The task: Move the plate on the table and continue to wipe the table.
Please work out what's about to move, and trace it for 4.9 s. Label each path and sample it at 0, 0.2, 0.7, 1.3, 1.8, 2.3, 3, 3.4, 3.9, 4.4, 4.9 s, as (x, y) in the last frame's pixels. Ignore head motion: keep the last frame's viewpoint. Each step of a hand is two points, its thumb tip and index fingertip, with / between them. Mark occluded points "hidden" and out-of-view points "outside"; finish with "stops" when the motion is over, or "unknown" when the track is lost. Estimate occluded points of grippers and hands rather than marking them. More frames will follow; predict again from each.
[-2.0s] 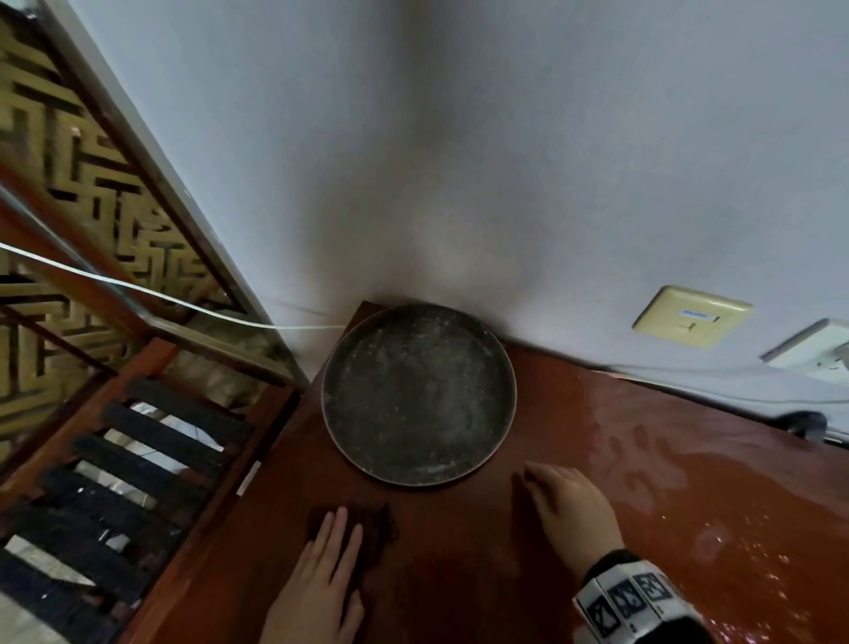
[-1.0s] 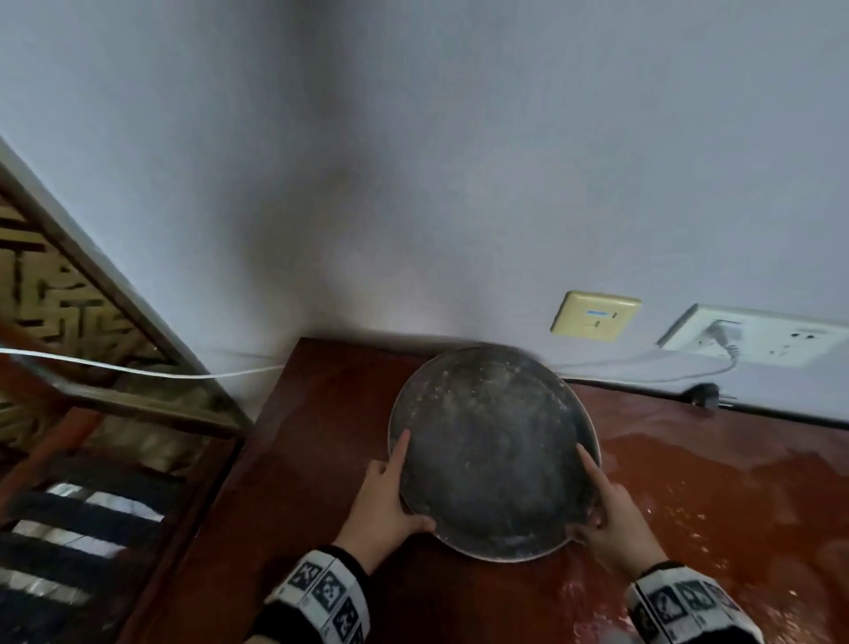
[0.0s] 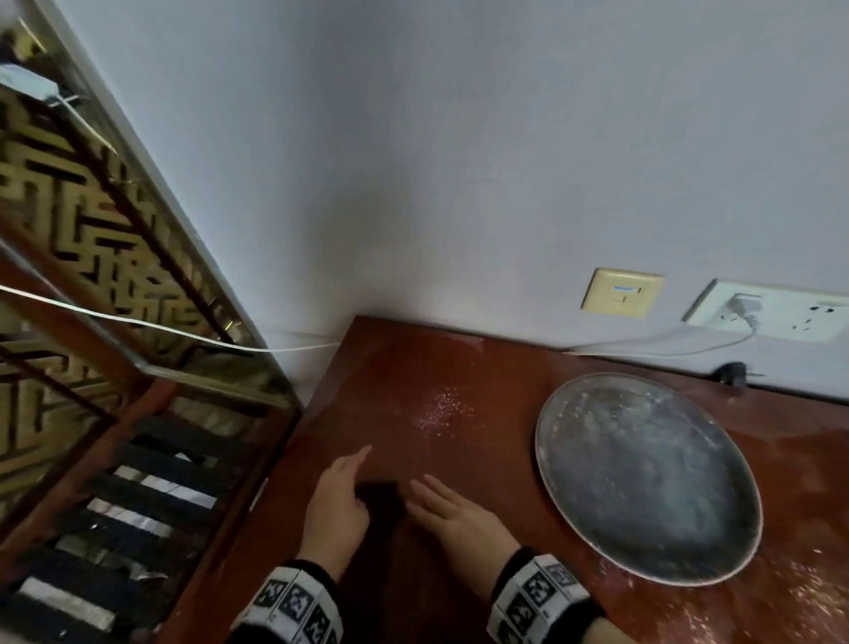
small dark brown cloth: (387, 510) (351, 512) (346, 498) (375, 482) (434, 429) (483, 403) (478, 383) (428, 388) (403, 397) (369, 417) (329, 436)
left hand: (351, 497)/(369, 440) (288, 507)/(309, 453) (270, 489)/(296, 438) (316, 504)/(318, 440) (336, 493)/(330, 422) (335, 491)/(332, 421) (337, 494)/(335, 420) (339, 495)/(335, 419) (335, 490)/(301, 410) (296, 506)/(277, 413) (257, 482)/(253, 409)
right hand: (444, 546)/(416, 542) (379, 545)/(362, 544) (340, 521)/(340, 526) (388, 508)/(372, 516) (450, 464)/(430, 421) (489, 416)/(489, 389) (477, 395)/(477, 368) (437, 404)/(419, 375) (427, 412)/(401, 376) (382, 436)/(368, 416) (345, 445)/(327, 422)

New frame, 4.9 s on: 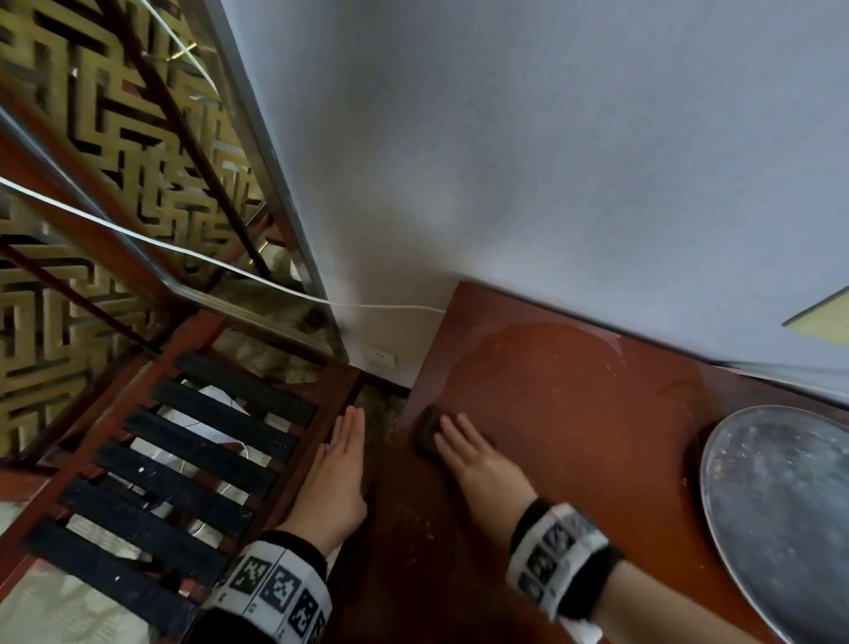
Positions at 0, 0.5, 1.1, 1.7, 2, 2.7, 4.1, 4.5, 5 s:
small dark brown cloth: (434, 433) (428, 439) (435, 403) (462, 334) (431, 363) (492, 294) (601, 329) (646, 342) (597, 347)
left hand: (363, 490)/(356, 399) (355, 487)/(359, 404) (439, 520)/(409, 419) (457, 506)/(423, 400) (464, 487)/(427, 384) (467, 482)/(430, 381) stops
right hand: (468, 459)/(439, 422) (457, 477)/(433, 456) (461, 429)/(448, 425) (486, 348)/(461, 318) (453, 385)/(430, 352) (509, 318)/(500, 283) (583, 348)/(604, 328) (623, 359)/(656, 340) (589, 365)/(599, 338)

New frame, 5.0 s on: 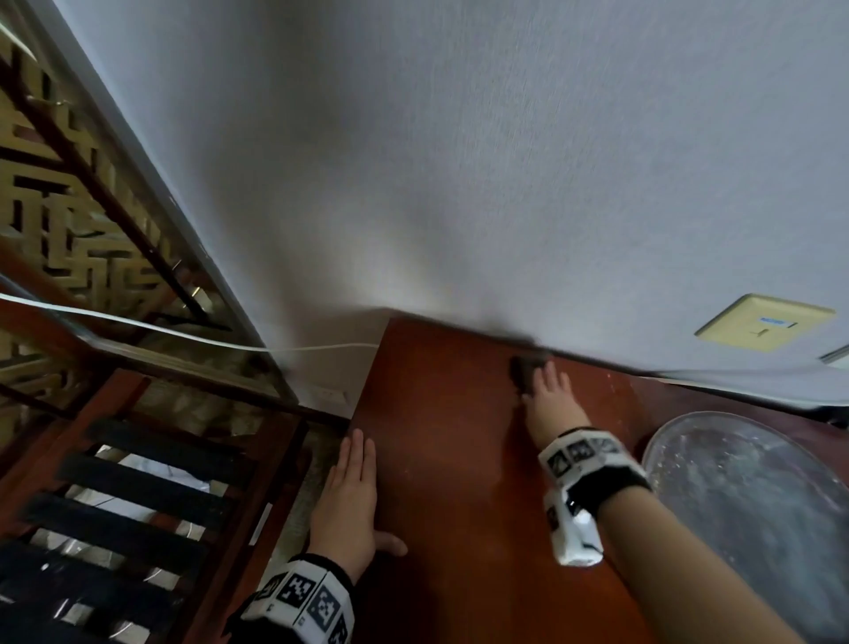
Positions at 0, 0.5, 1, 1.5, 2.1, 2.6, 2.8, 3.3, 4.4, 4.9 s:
round dark metal plate: (761, 531) (761, 531) (761, 531) (761, 531) (761, 531) (761, 531) (761, 531) (764, 552) (534, 452) (533, 451)
small dark brown cloth: (531, 372) (448, 434) (397, 489) (393, 606) (543, 594) outside outside hidden hidden outside
left hand: (411, 538)/(363, 426) (392, 560)/(369, 463) (278, 620)/(307, 521) outside/(298, 579) outside outside outside/(578, 628) outside/(673, 531) (501, 545)/(439, 462) outside/(474, 567)
right hand: (525, 392)/(532, 362) (465, 464)/(450, 420) (434, 514)/(400, 464) outside/(391, 609) outside/(532, 573) outside outside outside (610, 512)/(626, 435) outside

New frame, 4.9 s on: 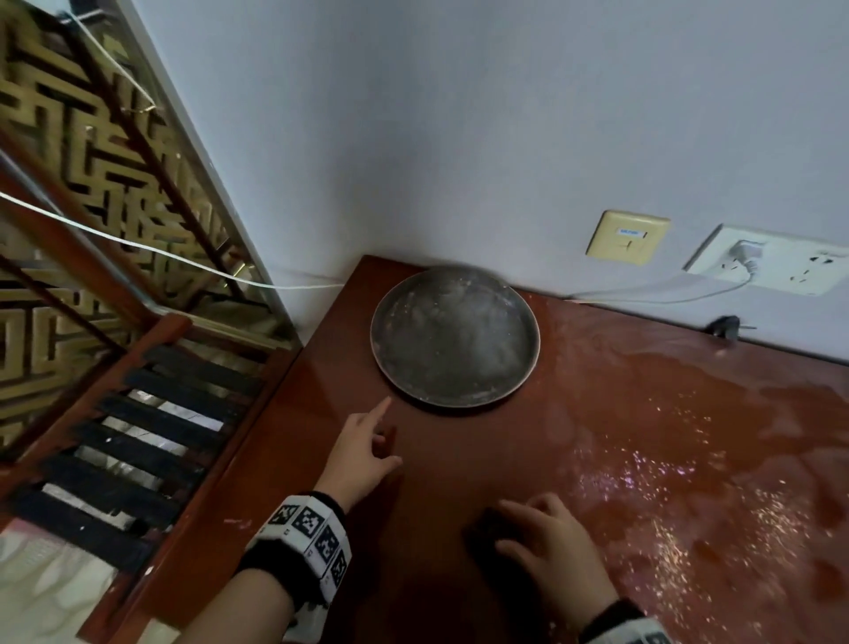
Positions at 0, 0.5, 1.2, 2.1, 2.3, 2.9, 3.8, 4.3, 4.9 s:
small dark brown cloth: (492, 542) (413, 493) (280, 475) (476, 641) outside outside outside (557, 626) outside
left hand: (403, 456)/(389, 392) (289, 544)/(295, 466) (168, 539)/(200, 473) (359, 637)/(404, 565) outside/(439, 584) outside/(488, 611) outside/(488, 616) (478, 639)/(493, 525) (472, 581)/(498, 490)
right hand: (494, 541)/(492, 489) (406, 519)/(415, 465) (289, 508)/(275, 460) outside outside outside outside outside/(558, 631) outside

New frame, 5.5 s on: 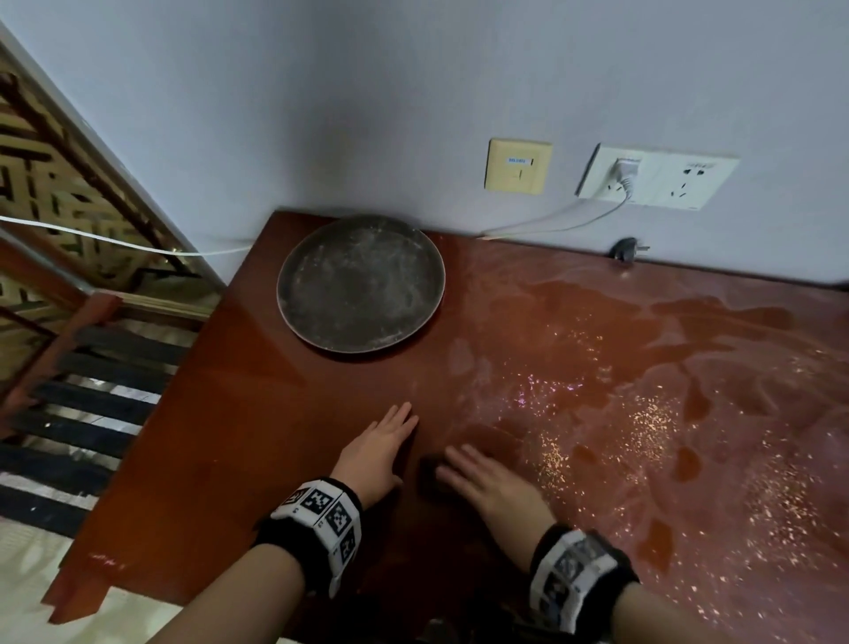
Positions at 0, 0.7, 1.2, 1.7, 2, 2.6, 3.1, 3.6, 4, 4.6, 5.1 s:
small dark brown cloth: (442, 478) (470, 377) (459, 372) (462, 303) (444, 334) (434, 264) (437, 323) (473, 269) (494, 271) (550, 255) (573, 256)
left hand: (404, 473)/(421, 399) (432, 428)/(427, 346) (458, 410)/(441, 327) (459, 370)/(435, 307) (430, 359)/(400, 301) (428, 350)/(406, 292) (442, 355)/(423, 295) (486, 331)/(470, 276) stops
right hand: (475, 517)/(441, 480) (490, 408)/(465, 390) (482, 404)/(459, 387) (481, 310)/(454, 283) (469, 338)/(434, 332) (451, 274)/(430, 261) (456, 333)/(430, 313) (489, 277)/(475, 254) (517, 282)/(497, 251) (557, 265)/(554, 240) (585, 266)/(584, 248)

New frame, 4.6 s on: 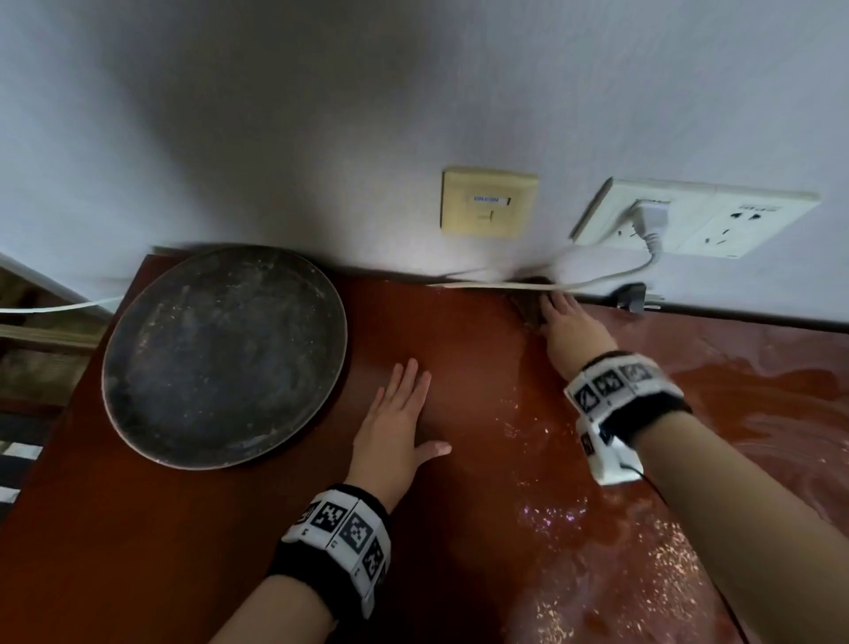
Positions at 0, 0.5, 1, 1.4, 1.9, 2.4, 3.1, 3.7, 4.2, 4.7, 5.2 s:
small dark brown cloth: (533, 307) (563, 309) (559, 321) (504, 413) (490, 491) (466, 521) (592, 445) (555, 516) (540, 580) (506, 590) (472, 553)
left hand: (455, 435)/(430, 357) (454, 436)/(429, 359) (454, 436)/(430, 360) (454, 438)/(430, 361) (446, 495)/(429, 393) (434, 556)/(423, 436) (440, 597)/(434, 484) outside/(433, 550) outside/(461, 600) outside/(410, 608) outside/(314, 624)
right hand: (543, 323)/(538, 284) (581, 327)/(577, 296) (574, 334)/(563, 304) (542, 432)/(498, 393) (534, 530)/(486, 483) (507, 544)/(464, 522) (618, 471)/(595, 420) (583, 550)/(553, 495) (560, 618)/(537, 558) (544, 630)/(505, 563) (527, 576)/(467, 516)

